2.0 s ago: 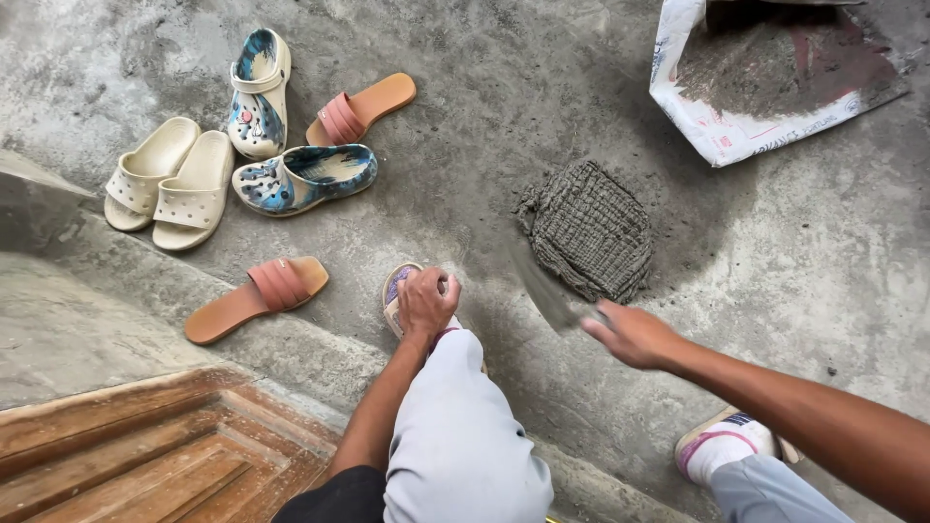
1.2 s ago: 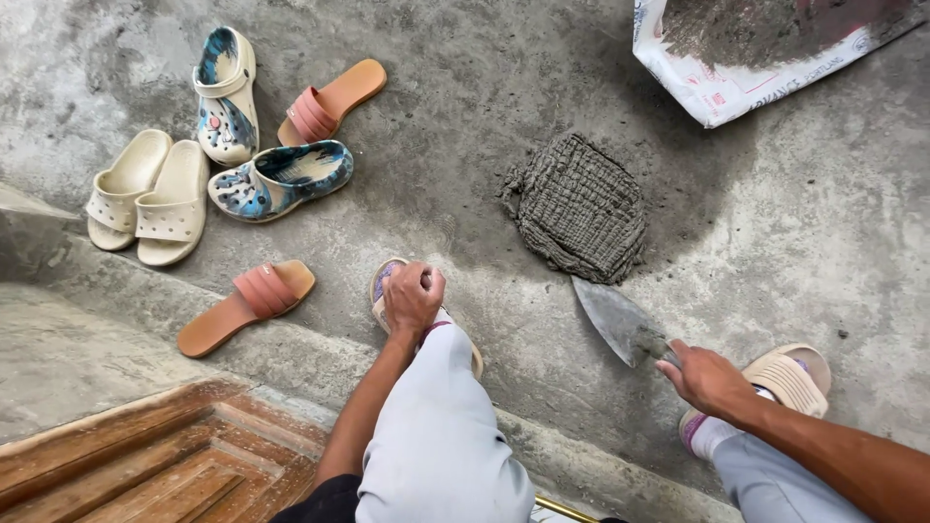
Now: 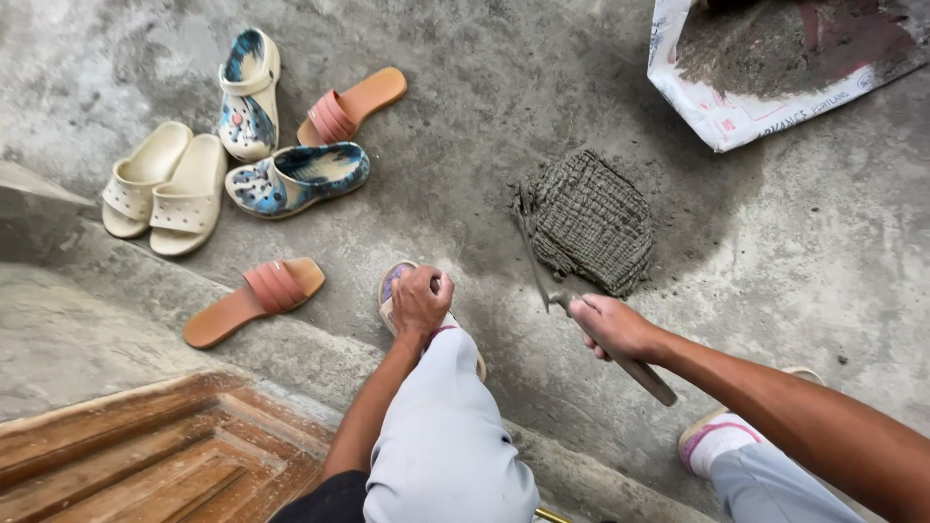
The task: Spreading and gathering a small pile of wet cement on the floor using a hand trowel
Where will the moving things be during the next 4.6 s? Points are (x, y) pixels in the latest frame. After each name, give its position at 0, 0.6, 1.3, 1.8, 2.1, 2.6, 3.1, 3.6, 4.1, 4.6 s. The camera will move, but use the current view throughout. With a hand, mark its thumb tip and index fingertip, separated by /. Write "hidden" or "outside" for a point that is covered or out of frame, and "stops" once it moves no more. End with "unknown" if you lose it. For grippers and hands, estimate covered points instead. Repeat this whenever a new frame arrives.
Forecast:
hand trowel with wooden handle: (559, 298) (596, 332) (597, 302) (553, 282) (578, 339) (579, 307) (564, 281) (599, 340) (693, 339) (660, 310)
right hand: (572, 309)/(578, 328) (606, 361)/(614, 353) (600, 337)/(610, 320) (570, 287)/(559, 309) (582, 357)/(596, 357) (579, 331)/(595, 327) (584, 290)/(575, 309) (620, 349)/(633, 360) (716, 358)/(735, 352) (672, 330)/(688, 323)

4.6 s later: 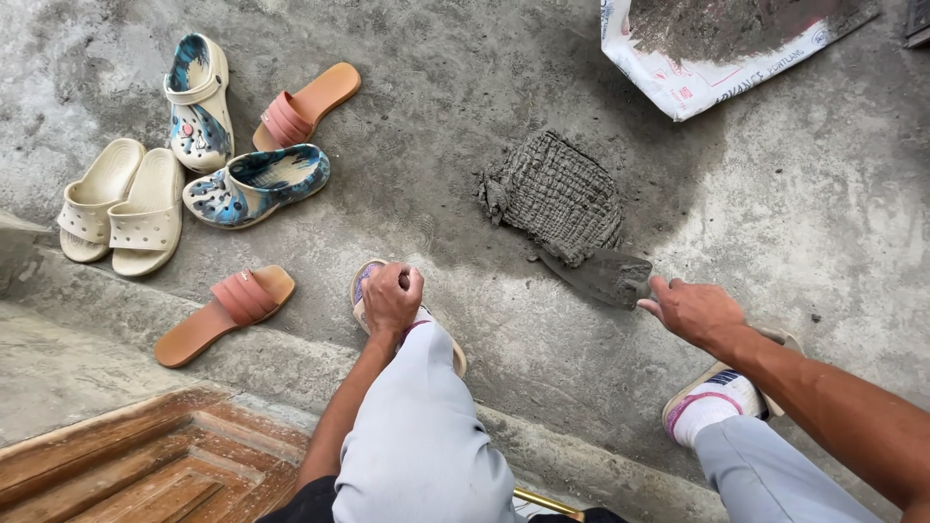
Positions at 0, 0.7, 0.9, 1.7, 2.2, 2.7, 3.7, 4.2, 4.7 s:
hand trowel with wooden handle: (634, 285) (539, 271) (552, 321) (629, 302) (691, 287) (650, 278) (568, 272) (682, 307) (669, 285)
right hand: (646, 303)/(662, 295) (560, 282)/(567, 298) (569, 318)/(588, 335) (652, 314)/(667, 308) (710, 302)/(734, 297) (663, 291)/(680, 289) (582, 285)/(603, 296) (703, 321)/(715, 316) (684, 302)/(690, 294)

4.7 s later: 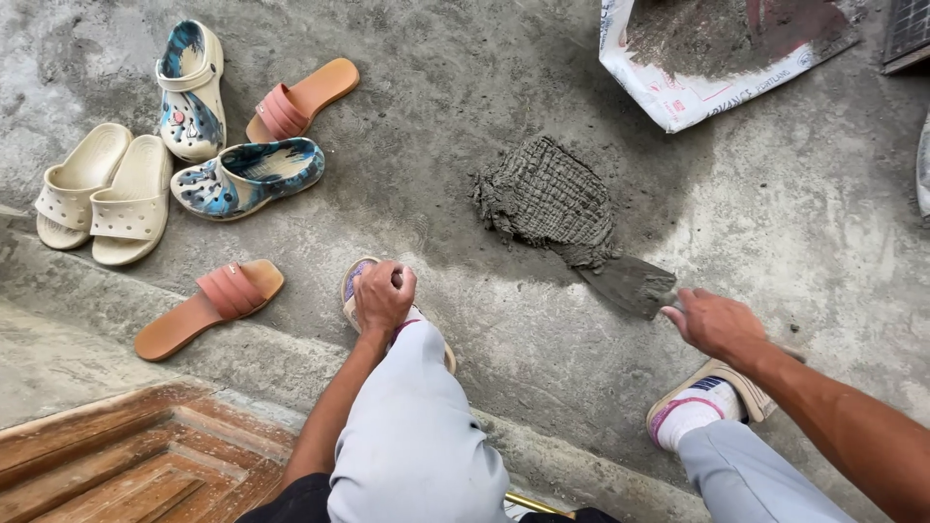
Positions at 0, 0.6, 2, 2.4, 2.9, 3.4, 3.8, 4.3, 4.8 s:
hand trowel with wooden handle: (657, 292) (592, 241) (669, 284) (637, 279) (567, 209) (581, 259) (601, 320) (604, 323) (598, 269)
right hand: (671, 308)/(677, 301) (620, 268)/(630, 265) (681, 299)/(691, 295) (650, 303)/(664, 303) (569, 247)/(584, 227) (587, 293)/(599, 287) (626, 326)/(626, 308) (616, 338)/(630, 337) (604, 295)/(621, 298)

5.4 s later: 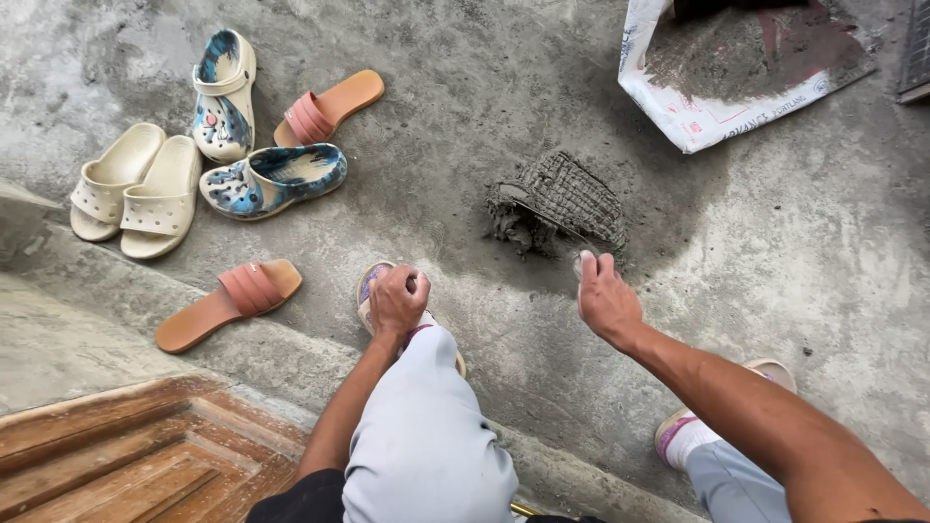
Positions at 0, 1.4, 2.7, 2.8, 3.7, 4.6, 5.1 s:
hand trowel with wooden handle: (573, 244) (605, 296) (587, 266) (606, 248) (587, 297) (579, 242) (667, 290)
right hand: (585, 284)/(587, 257) (592, 314)/(594, 327) (584, 307)/(593, 257) (608, 318)/(617, 281) (598, 314)/(619, 321) (586, 285)/(594, 256) (674, 294)/(661, 317)

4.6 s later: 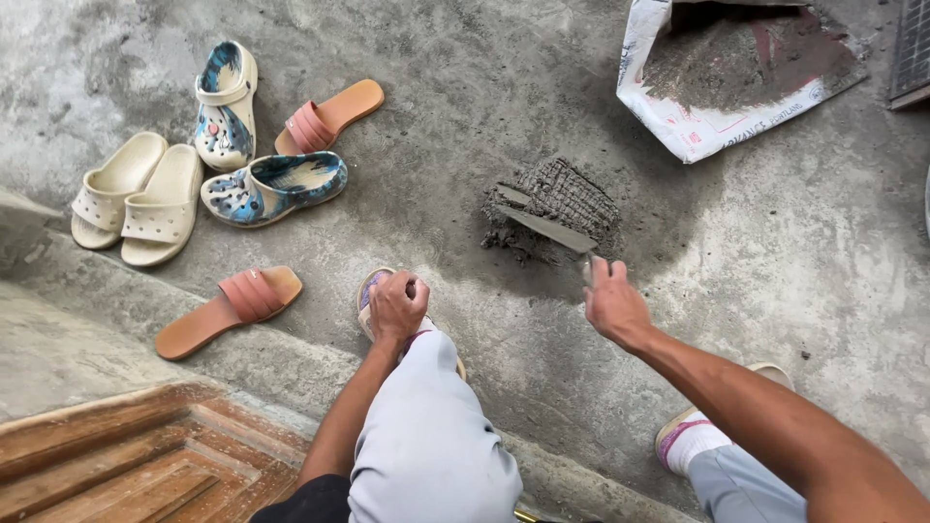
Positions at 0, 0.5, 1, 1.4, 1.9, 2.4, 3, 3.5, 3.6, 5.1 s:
hand trowel with wooden handle: (578, 247) (666, 293) (629, 281) (619, 268) (623, 220) (582, 261) (655, 325) (601, 281) (596, 273) (618, 255)
right hand: (586, 290)/(593, 260) (673, 297)/(661, 321) (642, 286)/(625, 308) (632, 261)/(613, 278) (612, 248)/(615, 259) (586, 318)/(597, 284) (655, 339)/(640, 358) (615, 293)/(589, 310) (618, 284)/(591, 306) (624, 256)/(611, 281)

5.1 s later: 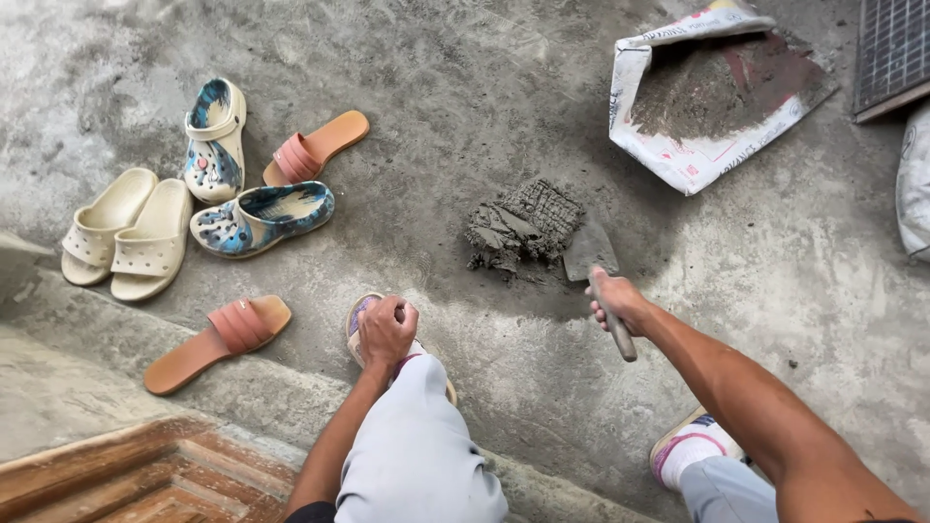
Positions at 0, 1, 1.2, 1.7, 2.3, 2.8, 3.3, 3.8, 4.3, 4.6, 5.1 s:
hand trowel with wooden handle: (593, 267) (540, 274) (574, 292) (647, 247) (626, 221) (600, 212) (601, 215) (591, 234) (538, 250) (557, 266) (644, 304)
right hand: (598, 267)/(588, 292) (541, 333)/(559, 311) (582, 334)/(594, 323) (652, 258)/(655, 277) (638, 232)/(655, 237) (612, 217)/(628, 225) (614, 223)/(629, 217) (620, 244)/(627, 270) (556, 305)/(561, 270) (575, 323)/(579, 303) (646, 316)/(631, 342)

